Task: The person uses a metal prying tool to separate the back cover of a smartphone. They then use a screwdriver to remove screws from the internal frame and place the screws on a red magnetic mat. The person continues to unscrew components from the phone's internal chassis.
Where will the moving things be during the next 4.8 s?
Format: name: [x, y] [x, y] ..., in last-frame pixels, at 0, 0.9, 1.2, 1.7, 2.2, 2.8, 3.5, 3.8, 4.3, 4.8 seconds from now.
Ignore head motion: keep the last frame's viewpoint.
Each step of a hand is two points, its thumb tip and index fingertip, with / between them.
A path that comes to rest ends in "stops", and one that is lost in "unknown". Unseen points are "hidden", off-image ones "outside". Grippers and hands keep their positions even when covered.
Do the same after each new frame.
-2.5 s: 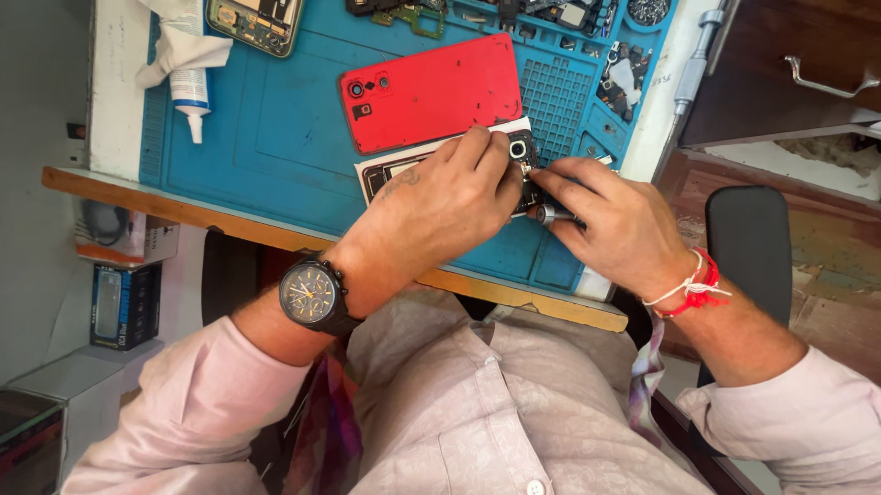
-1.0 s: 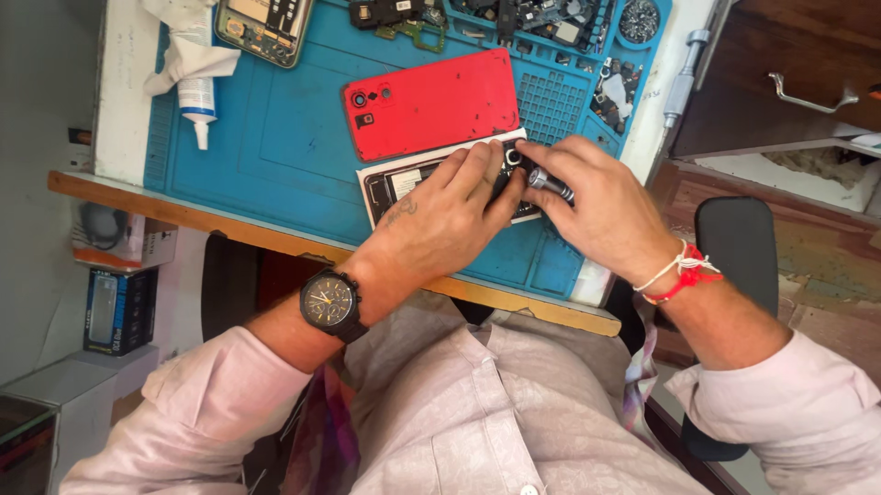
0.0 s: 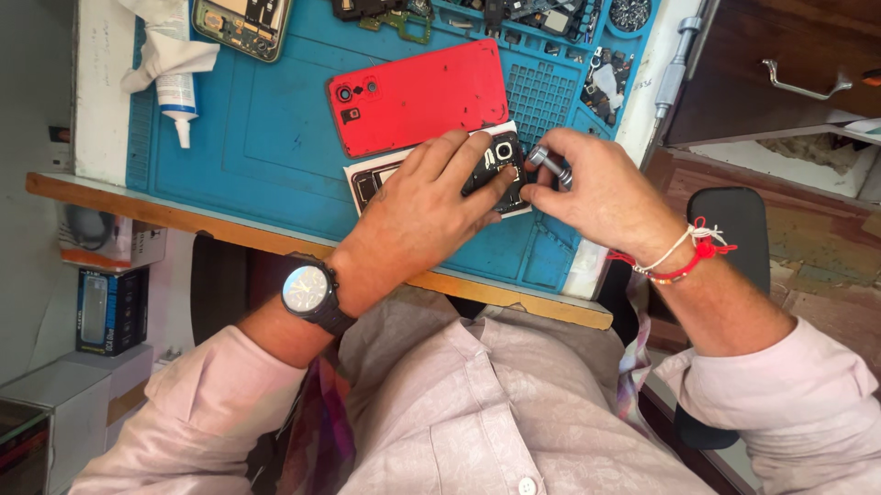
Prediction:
silver precision screwdriver: [553, 165] [540, 174] [536, 176] [533, 172] [530, 173] [544, 170] [576, 72] [571, 76] [534, 112] [532, 101]
left hand: [490, 216]/[509, 169] [495, 204]/[510, 166] [491, 203]/[507, 163] [496, 210]/[502, 166] [480, 223]/[492, 189] [497, 232]/[488, 180] [505, 255]/[495, 195] [506, 255]/[496, 193] [506, 253]/[494, 193] [515, 256]/[490, 190]
right hand: [528, 195]/[539, 172] [517, 199]/[531, 152] [517, 199]/[501, 131] [520, 200]/[496, 133] [524, 195]/[500, 133] [529, 185]/[519, 117] [553, 90]/[632, 21] [545, 92]/[621, 29] [533, 116]/[537, 81] [524, 113]/[550, 72]

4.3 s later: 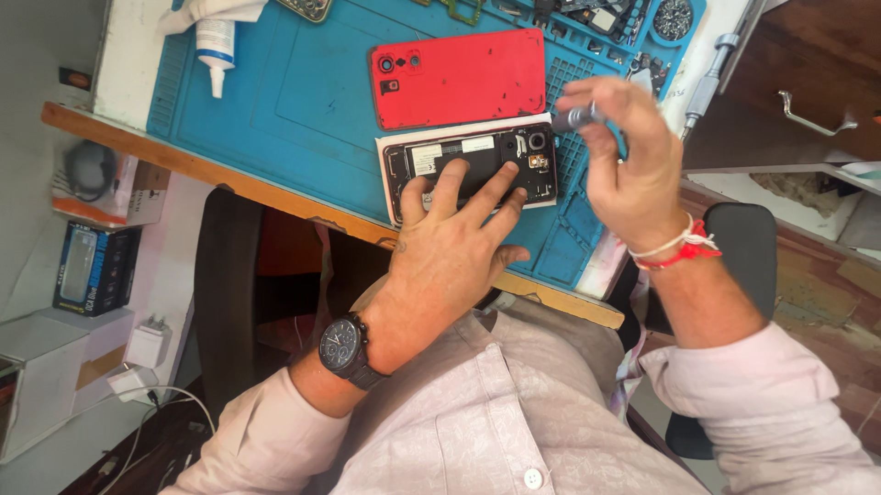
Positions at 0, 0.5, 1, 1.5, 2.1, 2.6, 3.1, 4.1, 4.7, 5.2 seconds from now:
silver precision screwdriver: [580, 117] [577, 107] [574, 105] [589, 111] [554, 126] [560, 122] [525, 149] [522, 135] [530, 124] [560, 40]
left hand: [522, 255]/[520, 193] [531, 258]/[516, 190] [535, 260]/[514, 189] [536, 258]/[509, 188] [535, 262]/[511, 188] [532, 262]/[513, 186] [529, 262]/[513, 188] [499, 241]/[498, 183] [501, 237]/[499, 187] [500, 231]/[502, 187]
right hand: [573, 123]/[594, 85] [563, 118]/[603, 80] [567, 115]/[594, 74] [553, 134]/[633, 72] [531, 154]/[601, 87] [536, 149]/[612, 84] [527, 163]/[552, 118] [517, 152]/[536, 106] [517, 153]/[558, 81] [541, 73]/outside

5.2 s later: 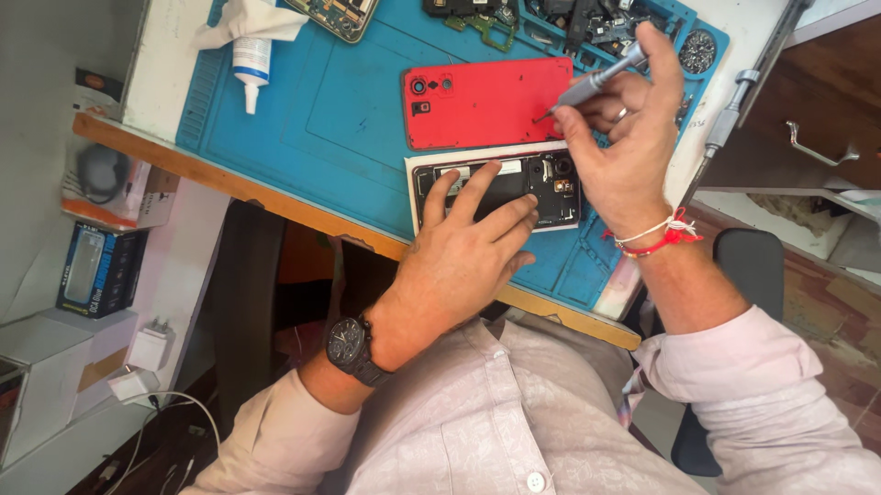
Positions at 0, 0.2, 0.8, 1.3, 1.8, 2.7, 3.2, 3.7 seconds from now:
silver precision screwdriver: [593, 84] [625, 80] [627, 138] [628, 141] [590, 176] [599, 163] [623, 120] [635, 83]
right hand: [570, 111]/[654, 44] [592, 108]/[691, 40] [599, 153]/[678, 108] [598, 154]/[683, 112] [587, 181]/[626, 156] [587, 176]/[642, 146] [593, 149]/[680, 92] [609, 113]/[703, 57]

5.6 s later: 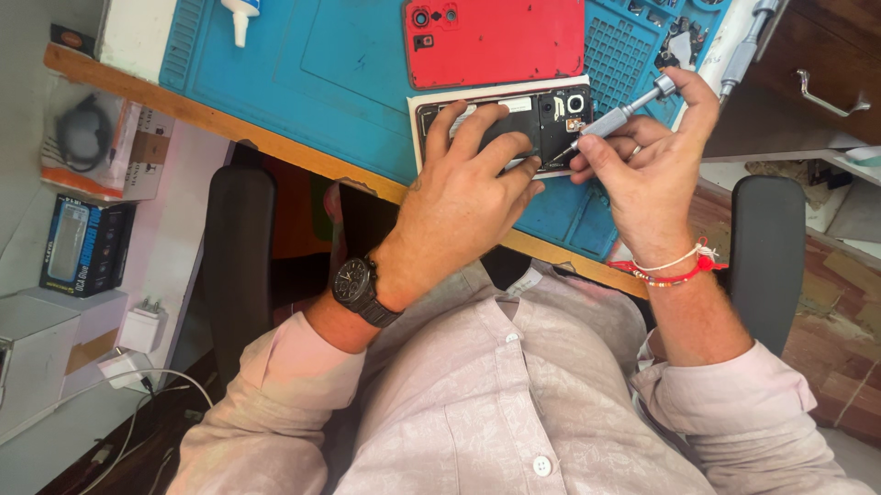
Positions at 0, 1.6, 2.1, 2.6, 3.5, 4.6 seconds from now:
silver precision screwdriver: [615, 118] [616, 119] [617, 119] [618, 121] [603, 145] [570, 162]
right hand: [586, 135]/[665, 83] [589, 142]/[668, 84] [590, 145]/[671, 87] [589, 143]/[674, 85] [568, 170]/[653, 126] [565, 172]/[600, 141]

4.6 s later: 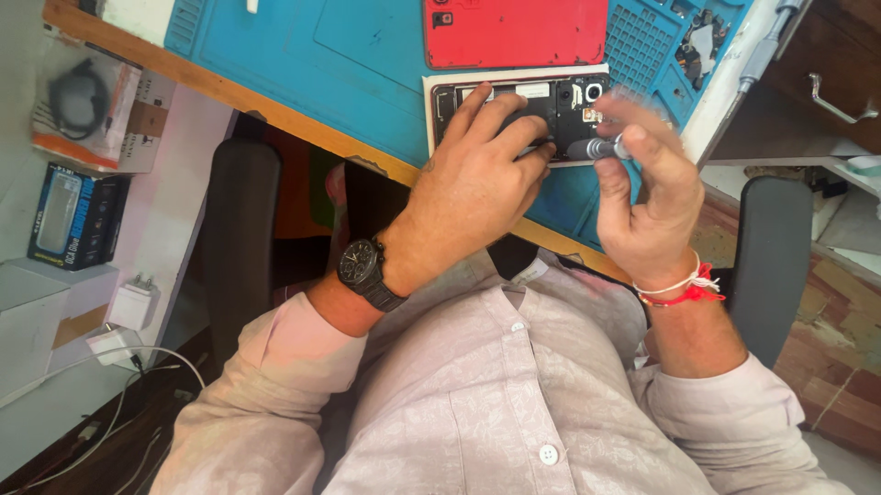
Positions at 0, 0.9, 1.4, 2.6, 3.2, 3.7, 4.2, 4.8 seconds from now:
silver precision screwdriver: [597, 148] [609, 147] [677, 16] [666, 23] [674, 20] [618, 58] [611, 29] outside
right hand: [589, 159]/[633, 127] [598, 160]/[648, 120] [639, 52]/outside [629, 47]/outside [638, 45]/outside [597, 68]/[608, 45] [593, 41]/[605, 28] outside

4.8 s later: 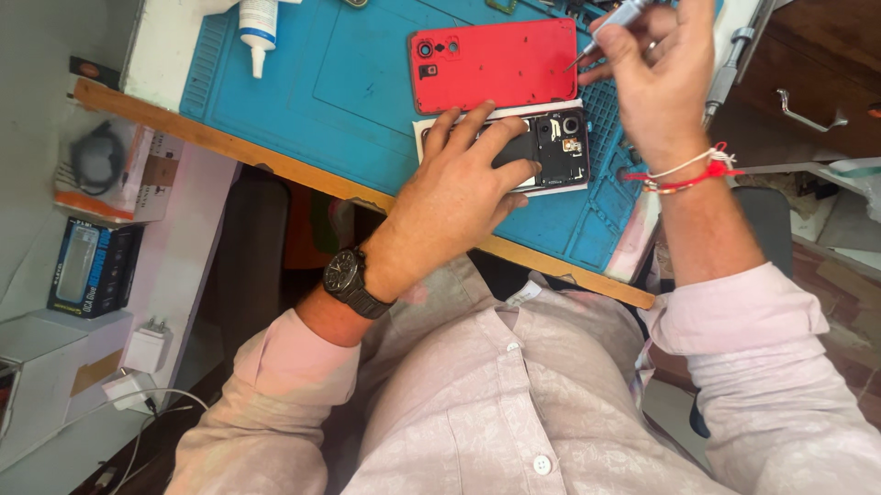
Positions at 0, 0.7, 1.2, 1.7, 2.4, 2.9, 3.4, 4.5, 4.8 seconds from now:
silver precision screwdriver: [622, 16] [638, 77] [628, 134] [628, 137] [599, 171] [608, 165] [605, 164] [614, 160] [627, 79]
right hand: [606, 28]/outside [618, 96]/[693, 37] [602, 149]/[675, 101] [596, 156]/[678, 105] [592, 179]/[637, 153] [600, 178]/[644, 150] [599, 174]/[641, 147] [590, 182]/[652, 139] [592, 117]/[680, 46]

